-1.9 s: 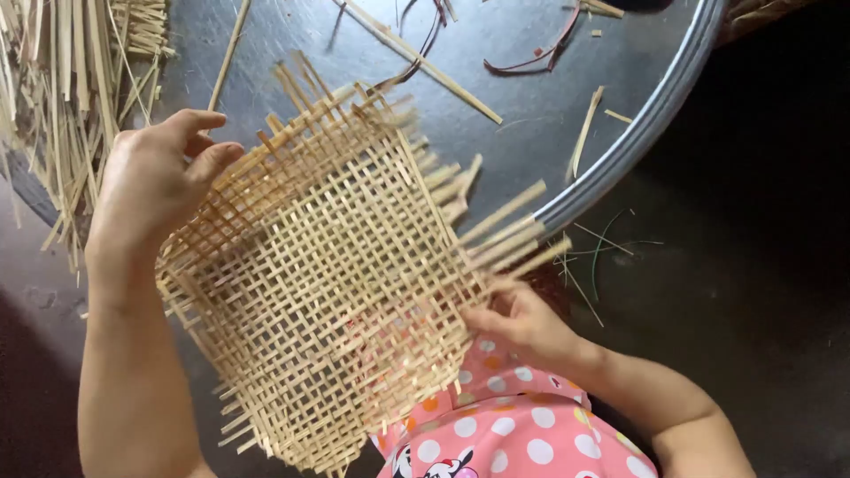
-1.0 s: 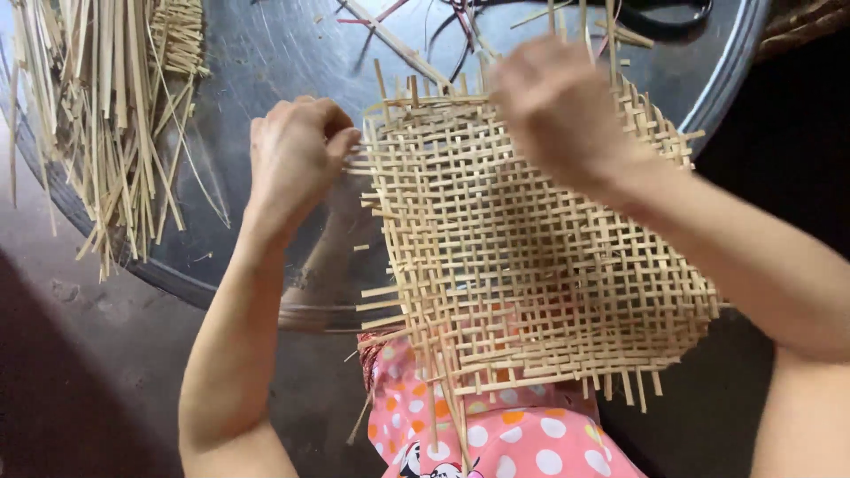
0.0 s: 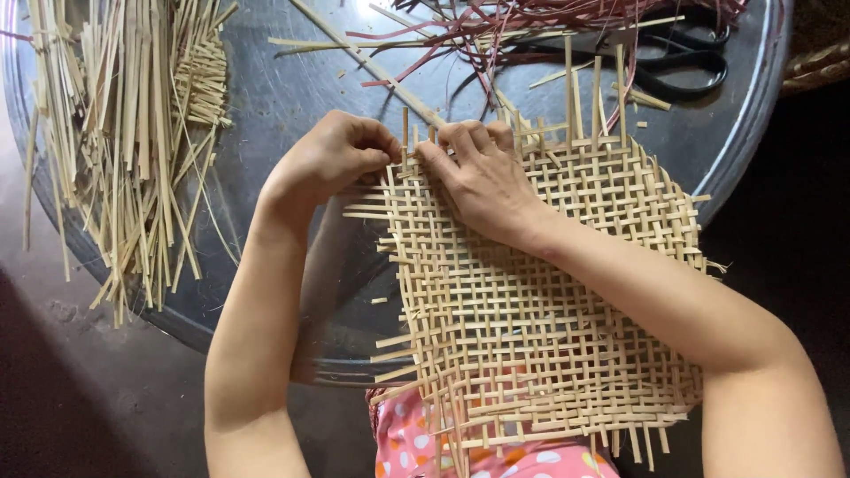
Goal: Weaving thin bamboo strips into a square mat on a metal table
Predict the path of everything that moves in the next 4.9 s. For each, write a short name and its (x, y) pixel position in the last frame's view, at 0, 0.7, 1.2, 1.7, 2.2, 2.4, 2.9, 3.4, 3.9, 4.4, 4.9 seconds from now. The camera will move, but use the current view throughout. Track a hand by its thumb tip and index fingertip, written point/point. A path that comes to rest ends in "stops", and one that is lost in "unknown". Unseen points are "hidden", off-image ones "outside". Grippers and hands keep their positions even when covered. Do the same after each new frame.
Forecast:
left hand: (389, 167)/(401, 164) (398, 160)/(406, 159) (418, 152)/(422, 148) (411, 151)/(414, 158) (427, 113)/(428, 114) (430, 140)/(434, 108) (426, 142)/(424, 102) (401, 154)/(396, 158) (406, 162)/(401, 167) (403, 151)/(393, 168) (438, 154)/(458, 144)
right hand: (436, 169)/(422, 149) (437, 170)/(420, 153) (453, 151)/(461, 148) (453, 156)/(462, 152) (455, 155)/(462, 152) (456, 154)/(464, 150) (458, 154)/(464, 153) (457, 152)/(463, 153) (462, 154)/(464, 154) (465, 154)/(465, 157) (523, 136)/(495, 141)

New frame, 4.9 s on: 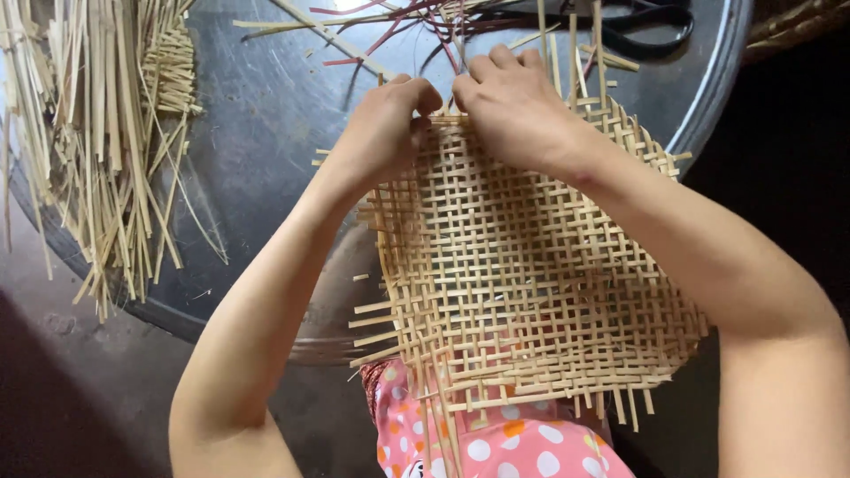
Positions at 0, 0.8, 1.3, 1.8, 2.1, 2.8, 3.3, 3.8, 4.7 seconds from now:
woven bamboo mat: (529, 255) (534, 258) (523, 258) (530, 263) (532, 266) (521, 272) (514, 275) stops
long pale bamboo strip: (332, 37) (332, 37) (395, 6) hidden hidden hidden hidden hidden (476, 35)
left hand: (414, 122)/(434, 112) (422, 118)/(438, 110) (421, 134)/(438, 123) (428, 127)/(437, 122) (419, 134)/(428, 130) (403, 135)/(412, 128) (402, 129)/(410, 119) (407, 133)/(417, 130) (411, 137)/(416, 142)
right hand: (497, 101)/(471, 108) (477, 76)/(499, 70) (400, 81)/(436, 87) (469, 2)/(480, 12) (450, 97)/(445, 118) (426, 116)/(422, 118) (427, 132)/(427, 133) (444, 90)/(439, 78) (439, 126)/(459, 122)

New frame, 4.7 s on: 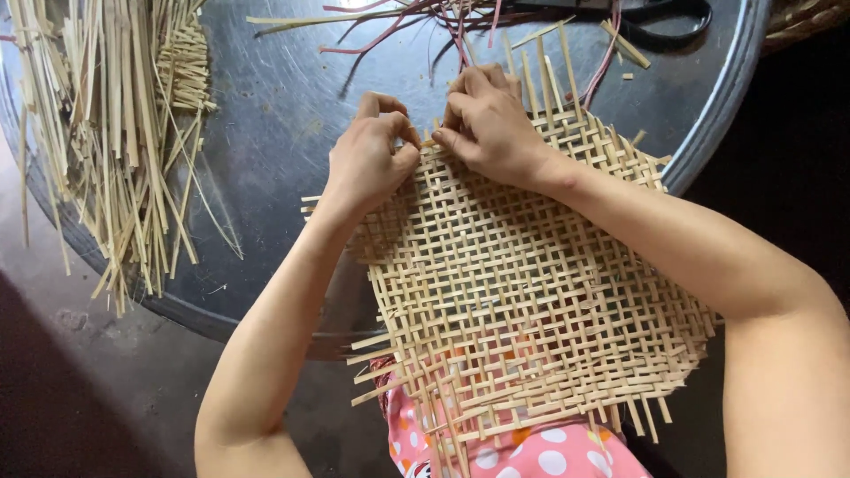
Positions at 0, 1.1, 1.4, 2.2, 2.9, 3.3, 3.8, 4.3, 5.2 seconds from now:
left hand: (408, 148)/(412, 153) (427, 145)/(438, 142) (426, 141)/(436, 141) (431, 144)/(439, 145) (449, 136)/(438, 138) (450, 139)/(439, 139) (450, 135)/(442, 137) (447, 132)/(450, 124) (440, 137)/(435, 136)
right hand: (434, 135)/(453, 130) (435, 48)/(430, 90) (454, 120)/(442, 129) (487, 93)/(477, 85) (473, 99)/(461, 96) (481, 101)/(471, 97) (449, 98)/(464, 92) (454, 113)/(453, 112) (478, 131)/(462, 131)

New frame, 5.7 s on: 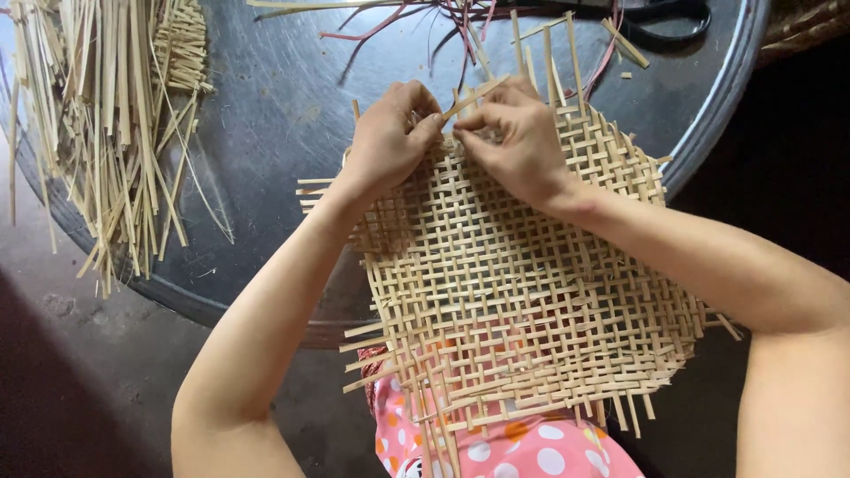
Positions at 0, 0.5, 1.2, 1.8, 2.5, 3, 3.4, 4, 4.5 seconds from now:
left hand: (442, 117)/(433, 122) (447, 130)/(436, 133) (450, 159)/(450, 126) (450, 157)/(454, 133) (325, 218)/(338, 177) (402, 209)/(360, 141) (315, 228)/(319, 194) (426, 202)/(435, 168) (474, 128)/(472, 119)
right hand: (458, 132)/(459, 126) (471, 107)/(479, 91) (476, 112)/(486, 113) (472, 113)/(487, 112) (474, 119)/(487, 115) (473, 123)/(486, 119) (474, 119)/(487, 118) (485, 119)/(484, 118) (491, 112)/(498, 105)

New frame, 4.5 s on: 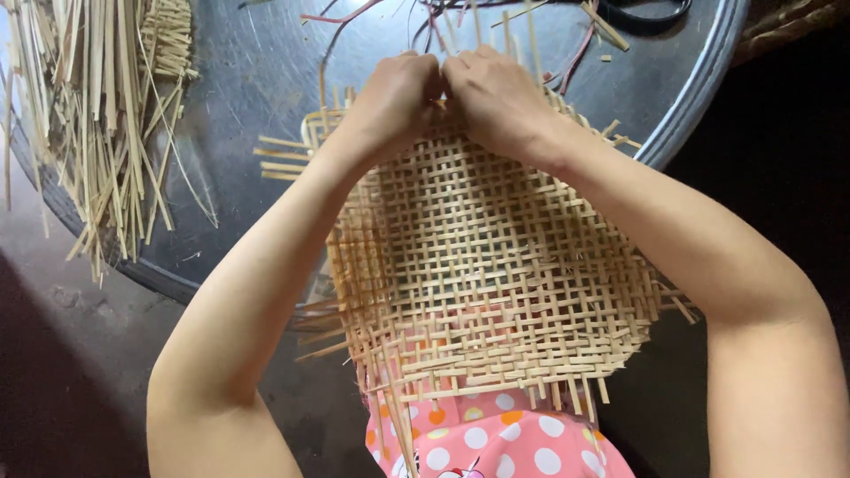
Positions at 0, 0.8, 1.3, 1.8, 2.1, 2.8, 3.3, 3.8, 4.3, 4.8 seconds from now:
left hand: (437, 110)/(434, 102) (418, 107)/(432, 103) (417, 111)/(432, 103) (413, 110)/(429, 102) (421, 101)/(429, 98) (415, 97)/(423, 96) (418, 103)/(434, 100) (435, 98)/(437, 97) (429, 100)/(439, 108) (453, 106)/(458, 90)
right hand: (456, 96)/(462, 89) (447, 84)/(435, 76) (446, 79)/(437, 82) (450, 90)/(448, 88) (457, 83)/(446, 83) (434, 84)/(447, 94) (442, 81)/(440, 75) (459, 92)/(464, 86) (462, 94)/(473, 91) (467, 84)/(472, 83)

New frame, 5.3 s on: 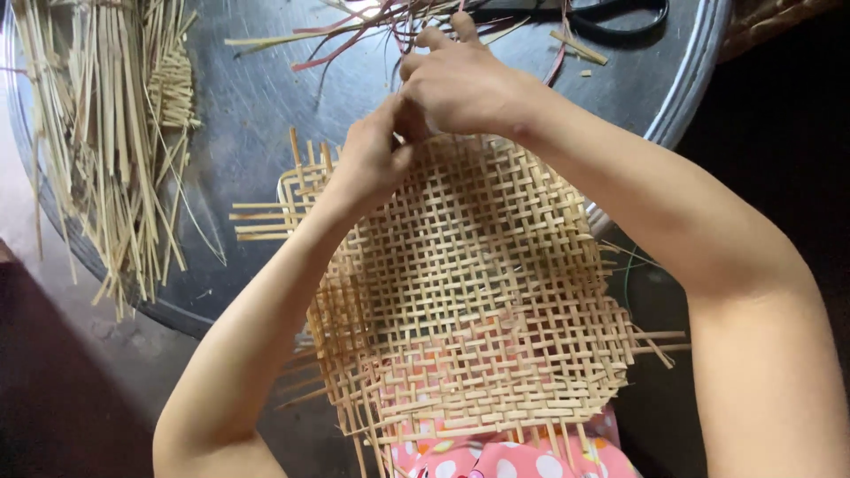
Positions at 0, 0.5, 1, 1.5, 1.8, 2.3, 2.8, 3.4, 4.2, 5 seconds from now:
left hand: (405, 148)/(418, 129) (413, 149)/(422, 133) (417, 148)/(420, 150) (423, 143)/(428, 145) (424, 144)/(435, 156) (430, 138)/(438, 140) (436, 142)/(440, 147) (419, 143)/(436, 140) (395, 127)/(405, 128) (429, 180)/(400, 145)
right hand: (431, 108)/(422, 117) (420, 114)/(432, 106) (429, 128)/(434, 121) (458, 131)/(448, 129) (429, 114)/(424, 109) (465, 115)/(454, 114) (463, 125)/(447, 135) (452, 136)/(466, 143) (447, 137)/(452, 141) (418, 162)/(429, 148)

